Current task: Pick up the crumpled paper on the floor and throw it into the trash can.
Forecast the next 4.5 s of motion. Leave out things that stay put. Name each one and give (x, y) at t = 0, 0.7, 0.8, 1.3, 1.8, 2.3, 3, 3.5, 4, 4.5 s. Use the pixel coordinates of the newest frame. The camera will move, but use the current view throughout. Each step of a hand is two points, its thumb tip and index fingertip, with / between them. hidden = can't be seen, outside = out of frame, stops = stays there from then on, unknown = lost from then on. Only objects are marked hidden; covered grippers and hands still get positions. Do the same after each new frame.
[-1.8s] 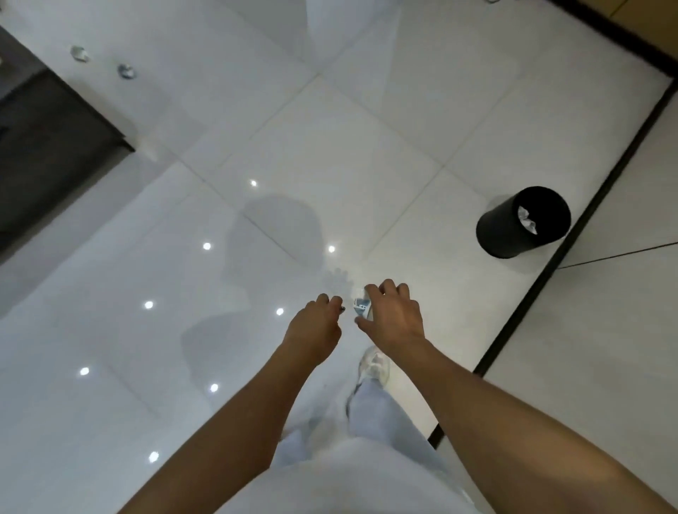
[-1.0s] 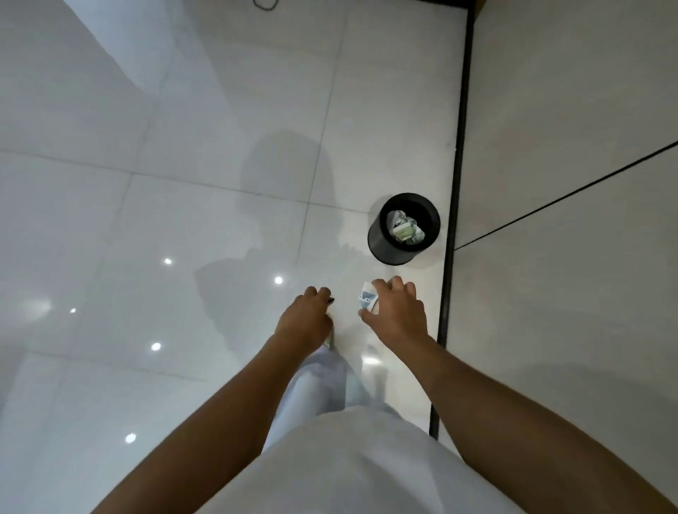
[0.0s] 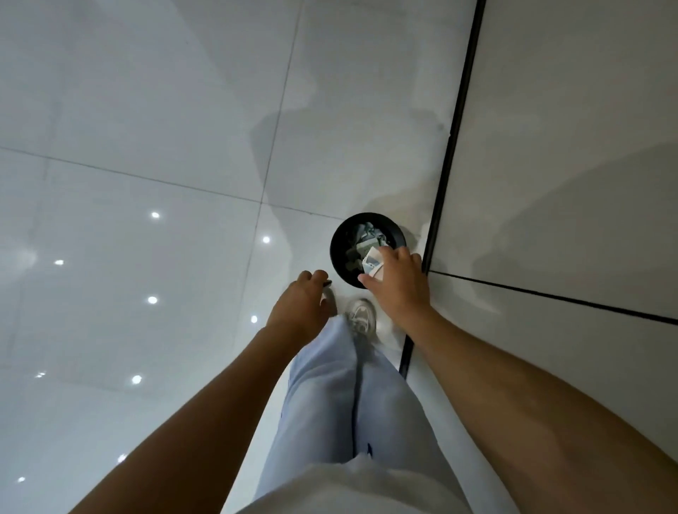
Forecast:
small crumpled white paper: (326, 284) (367, 248) (359, 234) hidden hidden hidden hidden hidden hidden hidden
left hand: (328, 295)/(326, 274) (376, 257)/(364, 232) (365, 250)/(357, 236) (261, 327)/(252, 319) outside outside outside outside outside outside
right hand: (362, 272)/(381, 248) (399, 262)/(407, 252) (398, 260)/(406, 248) (274, 311)/(270, 283) (123, 512)/(107, 483) outside outside outside outside outside

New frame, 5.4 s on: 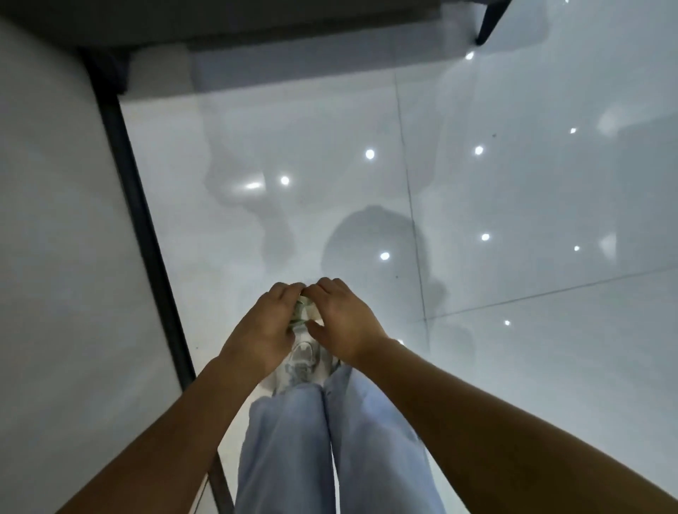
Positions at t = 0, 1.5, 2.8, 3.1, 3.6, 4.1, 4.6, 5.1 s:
crumpled green and white paper: (305, 309) outside outside outside outside outside outside outside
left hand: (289, 326)/(307, 283) outside outside outside outside outside outside outside
right hand: (309, 317)/(301, 289) outside outside outside outside outside outside outside

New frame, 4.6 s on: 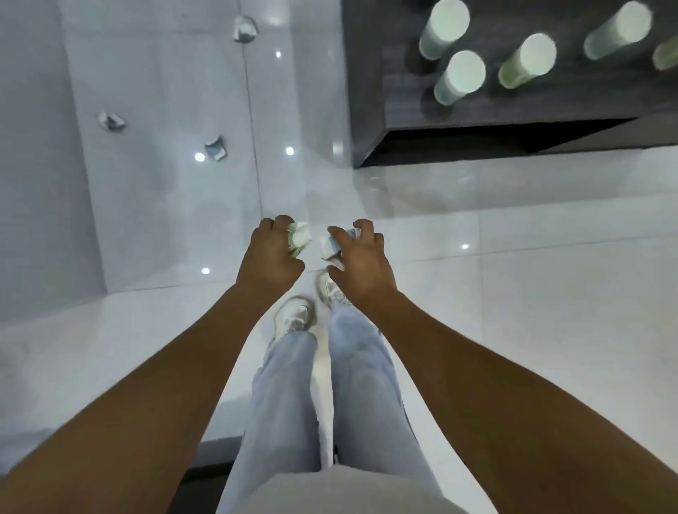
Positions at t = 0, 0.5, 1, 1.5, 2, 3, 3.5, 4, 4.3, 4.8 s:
crumpled green and white paper: (299, 237) (486, 332) outside outside outside outside outside outside outside hidden
crumpled blue and white paper: (337, 244) (527, 380) outside outside outside outside outside outside hidden hidden
left hand: (293, 260)/(292, 226) (467, 356)/(485, 306) outside outside outside outside outside outside outside outside
right hand: (333, 263)/(332, 228) (504, 390)/(535, 355) outside outside outside outside outside outside outside outside

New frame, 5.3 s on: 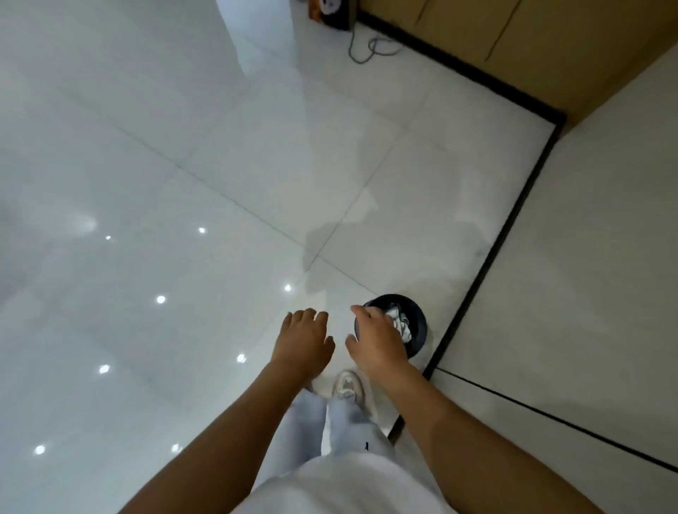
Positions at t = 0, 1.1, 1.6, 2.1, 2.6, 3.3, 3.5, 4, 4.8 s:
left hand: (333, 331)/(325, 310) outside outside outside outside outside outside outside outside
right hand: (350, 330)/(354, 301) outside outside outside outside outside outside outside outside

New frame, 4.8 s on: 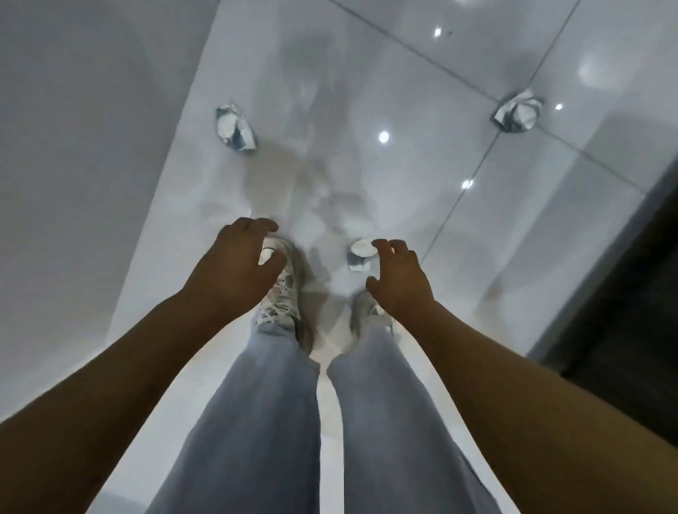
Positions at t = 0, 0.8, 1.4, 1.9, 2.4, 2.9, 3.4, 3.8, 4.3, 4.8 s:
crumpled teal and white paper: (362, 254) (309, 236) (209, 209) (213, 189) (239, 219) hidden hidden outside outside outside
crumpled teal and white paper: (235, 127) (235, 127) (235, 127) (232, 122) (299, 187) hidden hidden hidden outside outside
left hand: (281, 250)/(275, 224) (308, 233)/(300, 205) (207, 202)/(201, 187) (210, 185)/(203, 170) (219, 219)/(225, 191) unknown
right hand: (373, 275)/(376, 239) (293, 259)/(310, 214) (252, 195)/(254, 141) (246, 149)/(225, 126) (295, 212)/(289, 163) unknown

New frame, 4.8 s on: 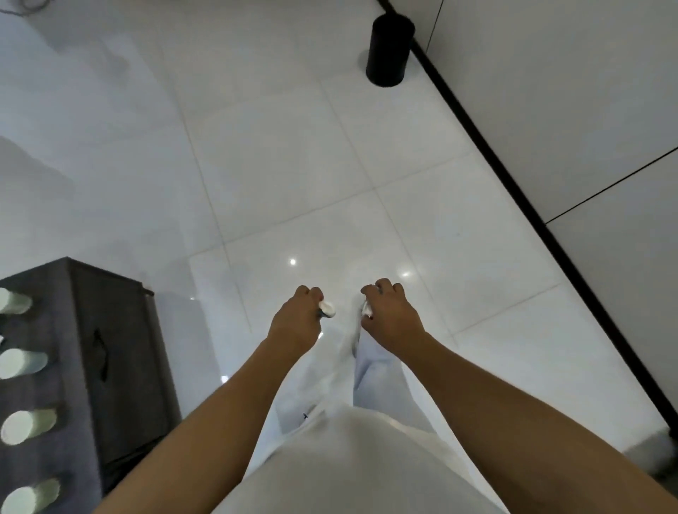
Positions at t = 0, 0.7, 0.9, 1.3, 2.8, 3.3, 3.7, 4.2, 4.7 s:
crumpled teal and white paper: (326, 309) (376, 88) (377, 40) outside outside hidden hidden hidden hidden
crumpled teal and white paper: (368, 305) (407, 90) (407, 43) outside hidden hidden hidden hidden hidden
left hand: (314, 309)/(318, 301) (369, 85)/(372, 82) (373, 36)/(374, 36) outside outside outside outside outside (426, 57)/(421, 74)
right hand: (371, 312)/(367, 290) (408, 88)/(407, 78) (409, 38)/(407, 30) outside outside outside outside outside (405, 44)/(392, 60)

